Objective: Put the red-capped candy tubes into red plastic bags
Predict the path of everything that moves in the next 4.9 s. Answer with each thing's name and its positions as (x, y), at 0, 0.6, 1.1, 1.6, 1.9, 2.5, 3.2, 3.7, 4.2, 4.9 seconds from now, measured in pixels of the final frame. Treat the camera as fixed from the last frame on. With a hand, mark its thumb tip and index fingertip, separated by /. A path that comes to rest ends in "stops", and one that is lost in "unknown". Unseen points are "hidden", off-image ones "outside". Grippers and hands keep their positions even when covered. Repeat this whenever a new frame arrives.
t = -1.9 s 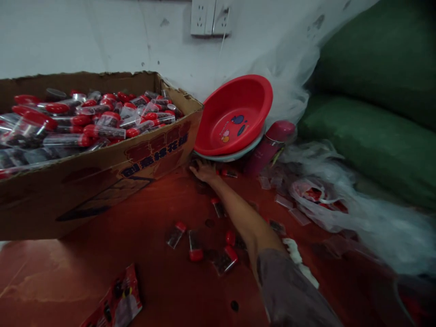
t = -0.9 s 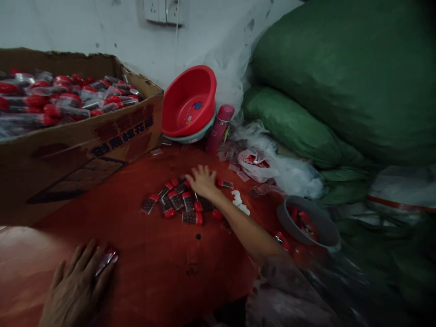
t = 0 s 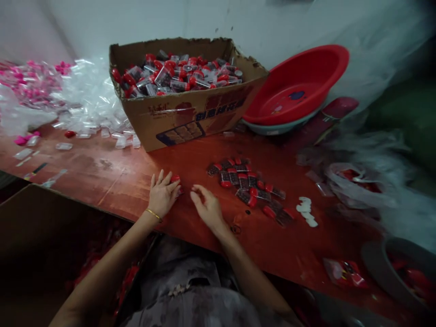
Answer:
red-capped candy tube: hidden (263, 192) (264, 191) (246, 209) (240, 206) (235, 209) (221, 220) (218, 215) (215, 215) (210, 211)
red printed plastic bag: hidden (197, 197) (201, 197) (198, 199) (201, 203) (198, 202) (203, 204) (202, 199) (201, 202) (196, 200)
stack of red printed plastic bags: (172, 185) (169, 195) stops
left hand: (178, 188)/(181, 182) (201, 200)/(198, 199) (202, 197)/(197, 201) (198, 197)/(198, 201) (202, 201)/(200, 206) (199, 199)/(198, 204) (206, 203)/(205, 205) (210, 206)/(209, 206) (213, 209)/(209, 211) (211, 204)/(211, 204)
right hand: (194, 193)/(191, 188) (204, 199)/(202, 208) (237, 196)/(241, 194) (241, 216)/(252, 212) (239, 212)/(246, 208) (233, 216)/(233, 203) (221, 231)/(218, 215) (214, 224)/(214, 210) (208, 222)/(209, 209) (211, 220)/(208, 220)

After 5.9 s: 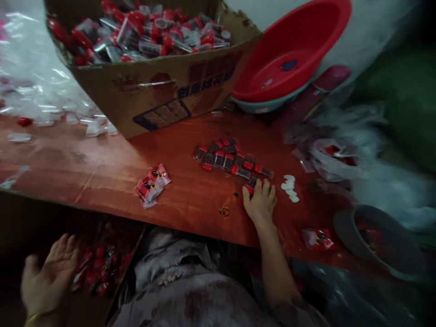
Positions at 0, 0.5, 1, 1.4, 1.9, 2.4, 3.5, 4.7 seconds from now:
red-capped candy tube: hidden (225, 183) (225, 183) (225, 183) (224, 185) (215, 192) (199, 200) hidden
red printed plastic bag: hidden hidden (171, 179) (180, 182) (178, 184) (181, 187) (182, 187) hidden
red-capped candy tube: hidden (237, 184) (238, 185) (238, 185) (238, 185) (238, 185) (238, 185) (218, 182)
bunch of red-capped candy tubes: (229, 161) (222, 153) stops
right hand: (244, 188)/(256, 179) (229, 195)/(232, 186) (173, 189)/(173, 180) (186, 185)/(181, 197) (221, 186)/(212, 179) (216, 199)/(212, 195) (198, 202)/(195, 209) (219, 187)/(220, 176)

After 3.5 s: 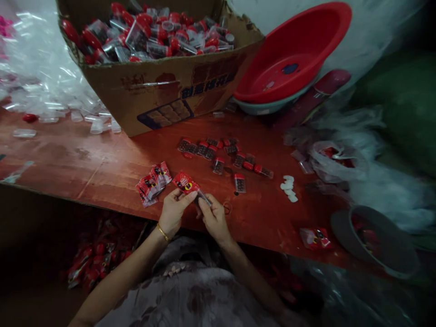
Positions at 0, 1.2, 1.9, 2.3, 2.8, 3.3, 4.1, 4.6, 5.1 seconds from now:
red-capped candy tube: (240, 183) (220, 180) (213, 181) (213, 181) (213, 181) (213, 181) (210, 182) (204, 195) (199, 192)
red printed plastic bag: hidden hidden hidden (172, 173) (183, 173) (191, 170) (179, 180) stops
stack of red printed plastic bags: (153, 183) (153, 183) (159, 179) (145, 185) (145, 185) (145, 184) (151, 183) stops
right hand: (201, 199)/(198, 206) (221, 186)/(222, 175) (186, 192)/(183, 187) (182, 183)/(179, 179) (191, 176)/(191, 188) (199, 170)/(197, 182) (214, 186)/(215, 175) (207, 201)/(208, 190) (201, 200)/(202, 190)

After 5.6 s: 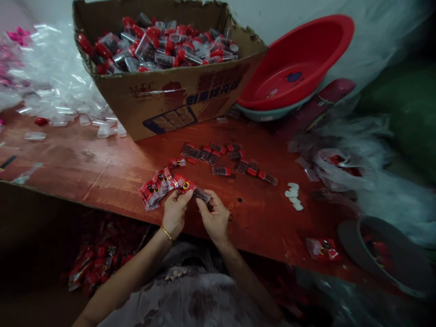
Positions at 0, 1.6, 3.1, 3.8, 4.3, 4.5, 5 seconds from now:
red-capped candy tube: (221, 171) (207, 190) (211, 189) (209, 193) (207, 192) (207, 192) (208, 196)
left hand: (194, 191)/(186, 192) (113, 207)/(112, 202) (187, 199)/(184, 199) (179, 190)/(177, 192) (191, 199)/(189, 202) (182, 200)/(181, 200) (178, 192)/(176, 201)
right hand: (199, 199)/(201, 193) (204, 196)/(205, 185) (189, 196)/(184, 201) (210, 202)/(212, 193) (195, 201)/(192, 205) (195, 203)/(191, 204) (209, 197)/(211, 193)

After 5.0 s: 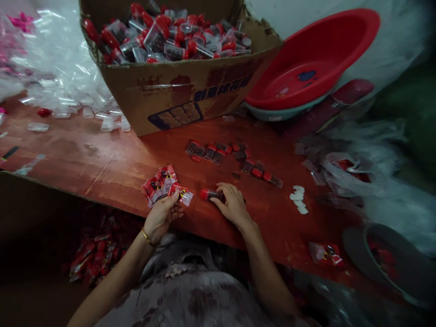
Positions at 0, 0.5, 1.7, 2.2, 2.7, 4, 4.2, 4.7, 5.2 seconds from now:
red-capped candy tube: (212, 195) (208, 211) (194, 198) (156, 189) hidden hidden hidden hidden hidden
red printed plastic bag: (181, 194) (188, 196) (181, 190) (154, 189) hidden hidden hidden hidden hidden
red printed plastic bag: hidden hidden hidden hidden hidden (176, 178) (182, 183) (185, 183) (183, 187)
bunch of red-capped candy tubes: (232, 156) (232, 156) (232, 156) (232, 156) (218, 155) (211, 151) stops
left hand: (182, 191)/(179, 199) (188, 195)/(186, 203) (192, 196)/(192, 198) (166, 197)/(164, 195) unknown
right hand: (212, 196)/(214, 193) (213, 211)/(212, 209) (196, 204)/(196, 198) (223, 183)/(225, 179) (228, 176)/(230, 167) (183, 184)/(179, 190) (188, 187)/(180, 192) (191, 189)/(189, 199) (231, 190)/(235, 181)

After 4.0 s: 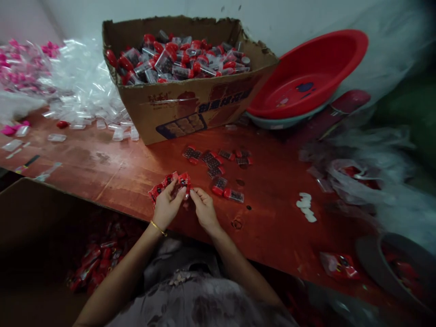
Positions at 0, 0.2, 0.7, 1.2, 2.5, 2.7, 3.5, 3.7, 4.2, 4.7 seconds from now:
red-capped candy tube: (234, 195) (234, 195) (234, 195) (232, 195) (211, 210) (211, 209) (205, 207) (197, 203) (139, 212) hidden
red printed plastic bag: (183, 184) (188, 189) (192, 189) (190, 193) (191, 197) (191, 194) (190, 193) (183, 195) (138, 211) hidden
red-capped candy tube: (219, 186) (219, 186) (219, 186) (219, 186) (219, 186) (219, 186) (219, 186) (219, 186) (219, 186) (211, 200)
left hand: (187, 189)/(186, 184) (189, 189)/(188, 193) (196, 196)/(194, 194) (191, 190)/(188, 195) (193, 198)/(193, 201) (199, 202)/(193, 198) (200, 199)/(200, 202) (195, 198)/(196, 201) (149, 215)/(153, 216) (111, 217)/(108, 207)
right hand: (190, 190)/(185, 196) (195, 193)/(186, 198) (197, 195)/(195, 205) (237, 197)/(240, 187) (210, 216)/(211, 207) (208, 214)/(210, 205) (198, 209)/(200, 204) (200, 210)/(199, 201) (195, 197)/(195, 195) (209, 205)/(209, 192)

